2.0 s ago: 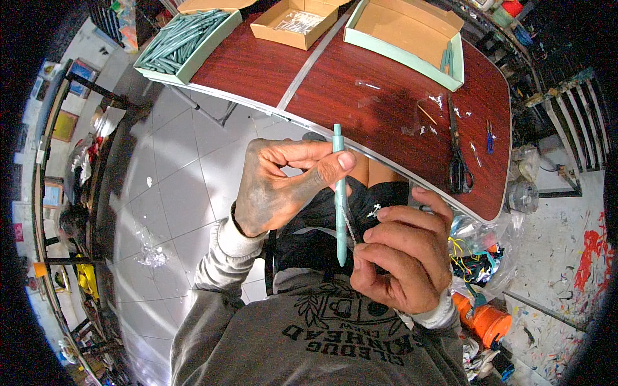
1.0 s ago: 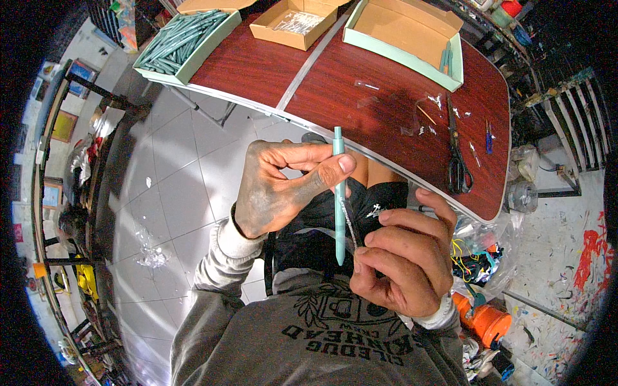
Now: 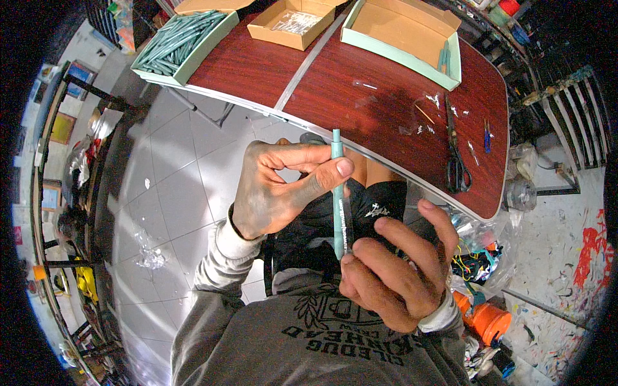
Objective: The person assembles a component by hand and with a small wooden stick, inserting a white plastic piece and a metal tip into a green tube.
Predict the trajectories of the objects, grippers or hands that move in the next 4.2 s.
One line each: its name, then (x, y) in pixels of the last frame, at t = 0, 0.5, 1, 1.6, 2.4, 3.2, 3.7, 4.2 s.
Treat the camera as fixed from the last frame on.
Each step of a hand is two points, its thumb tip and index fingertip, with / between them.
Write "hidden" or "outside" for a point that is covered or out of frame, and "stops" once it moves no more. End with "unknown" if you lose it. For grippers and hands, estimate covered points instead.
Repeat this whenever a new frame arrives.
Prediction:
mint green pen: (338, 196) (329, 175) (347, 148) (510, 357) hidden hidden hidden hidden
clear sticker strip with white lettering: (343, 226) (333, 212) (346, 228) outside hidden hidden hidden hidden
left hand: (351, 170)/(350, 171) (331, 145)/(332, 137) (348, 93)/(339, 36) unknown
right hand: (354, 274)/(359, 266) (324, 267)/(367, 249) (309, 205)/(297, 190) (334, 290)/(320, 285) (559, 296)/(584, 210) unknown

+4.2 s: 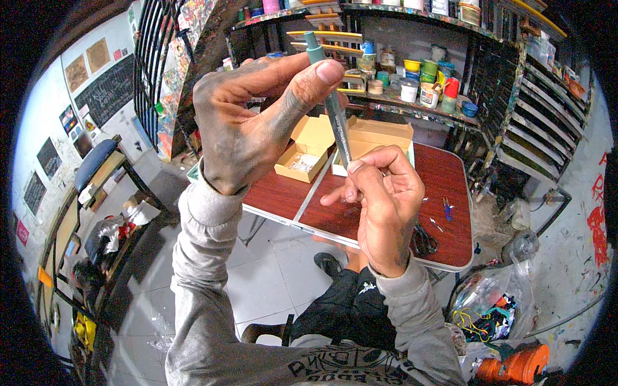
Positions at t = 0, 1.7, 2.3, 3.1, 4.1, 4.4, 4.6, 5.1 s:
mint green pen: (332, 104) (331, 68) (326, 65) (323, 66) (320, 70) (319, 69) (320, 67) (326, 64)
clear sticker strip with white lettering: (342, 135) (340, 102) (338, 98) (339, 102) (333, 102) (333, 103) (335, 101) (339, 100)
left hand: (332, 75)/(326, 65) (333, 28)/(328, 27) (315, 10)/(322, 20) (318, 14)/(319, 14) (309, 23)/(312, 19) (305, 19)/(311, 20) (310, 20)/(312, 18) (317, 15)/(318, 17)
right hand: (357, 159)/(359, 165) (382, 123)/(379, 112) (356, 136)/(354, 135) (353, 139)/(352, 136) (347, 137)/(348, 132) (347, 135)/(351, 127) (351, 132)/(352, 128) (351, 133)/(357, 129)

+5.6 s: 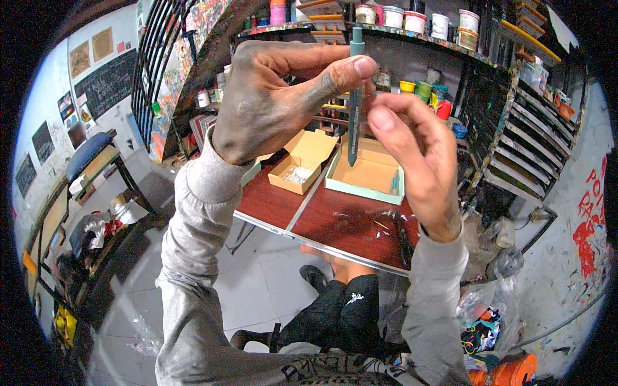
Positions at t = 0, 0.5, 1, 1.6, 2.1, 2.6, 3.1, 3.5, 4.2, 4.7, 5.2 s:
mint green pen: (355, 96) (367, 106) (358, 111) (349, 105) (351, 109) (355, 116) (357, 152) (357, 155) (323, 160) (311, 152) (320, 160)
clear sticker strip with white lettering: (354, 127) (365, 138) (360, 131) (352, 124) (352, 130) (355, 129) hidden hidden hidden hidden hidden
left hand: (367, 69)/(362, 64) (382, 78)/(381, 77) (366, 79)/(363, 81) (353, 73)/(354, 76) (356, 83)/(357, 87) (360, 93)/(361, 93) (357, 162)/(362, 158) (332, 184)/(344, 176) (299, 164)/(305, 154) (296, 139)/(304, 131) (321, 172)/(329, 170)
right hand: (381, 113)/(371, 108) (365, 130)/(364, 108) (360, 152)/(363, 121) (362, 146)/(364, 140) (357, 131)/(349, 132) (359, 146)/(351, 132) (368, 128)/(362, 138) (374, 132)/(363, 144) (369, 149)/(345, 155) (333, 179)/(321, 185) (336, 188)/(324, 200)

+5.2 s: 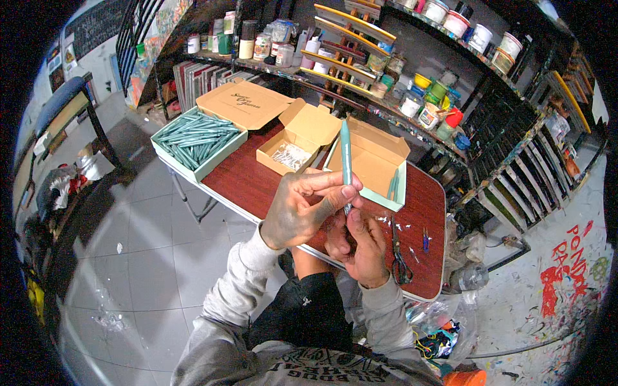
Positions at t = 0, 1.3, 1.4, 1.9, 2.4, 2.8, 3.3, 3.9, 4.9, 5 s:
mint green pen: (347, 168) (333, 255) (339, 262) (332, 268) (329, 278) (309, 306) (299, 343) (300, 346) stops
left hand: (350, 191)/(357, 185) (318, 227)/(331, 214) (319, 237)/(328, 224) (321, 261)/(320, 247) (319, 272)/(318, 261) (308, 306)/(304, 299) (296, 333)/(293, 331) (298, 341)/(296, 334) stops
right hand: (358, 208)/(339, 218) (352, 281)/(346, 305) (360, 281)/(355, 306) (336, 280)/(345, 267) (330, 284)/(339, 274) (314, 314)/(320, 310) (298, 345)/(302, 338) (302, 351)/(305, 345) stops

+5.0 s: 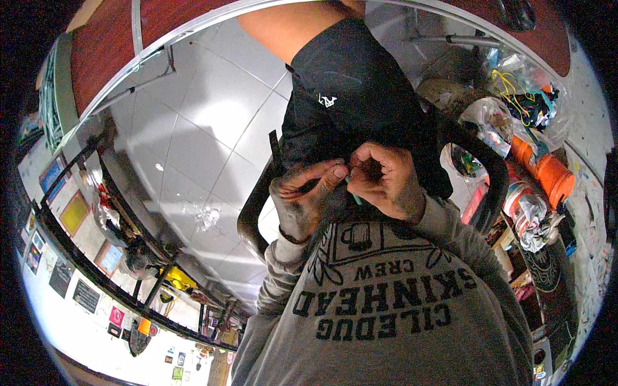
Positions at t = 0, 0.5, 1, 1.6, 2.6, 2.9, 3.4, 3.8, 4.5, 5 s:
left hand: (340, 174)/(333, 164) (341, 175)/(333, 164) (338, 179)/(335, 170) (327, 154)/(334, 147) (333, 155)/(342, 155) (331, 157)/(342, 156) (327, 156)/(338, 153) (324, 153)/(335, 150) (317, 151)/(330, 146) (321, 154)/(331, 148)
right hand: (351, 183)/(357, 171) (355, 186)/(358, 174) (349, 185)/(356, 181) (354, 170)/(339, 160) (364, 182)/(356, 176) (366, 194)/(361, 187) (374, 210)/(369, 200) (383, 227)/(370, 210) (381, 228)/(372, 217) (379, 231)/(369, 221)

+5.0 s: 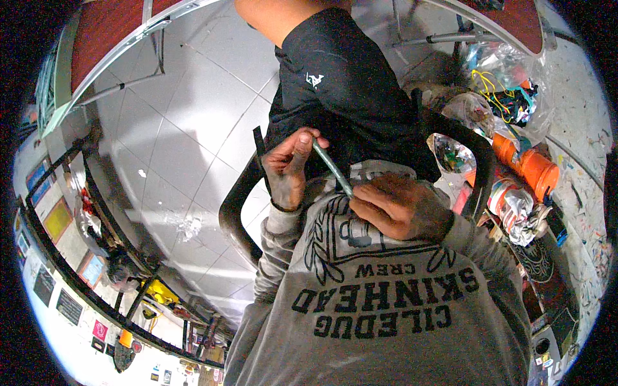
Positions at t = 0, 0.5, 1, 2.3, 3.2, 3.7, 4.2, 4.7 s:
left hand: (306, 137)/(316, 134) (319, 129)/(331, 130) (324, 127)/(336, 129) (324, 130)/(334, 132) (329, 136)/(341, 139) stops
right hand: (369, 214)/(357, 202) (363, 156)/(362, 137) (348, 178)/(349, 163) (348, 170)/(352, 165) (349, 157)/(351, 161) (357, 159)/(346, 142) (360, 174)/(351, 168) (367, 179)/(353, 174)

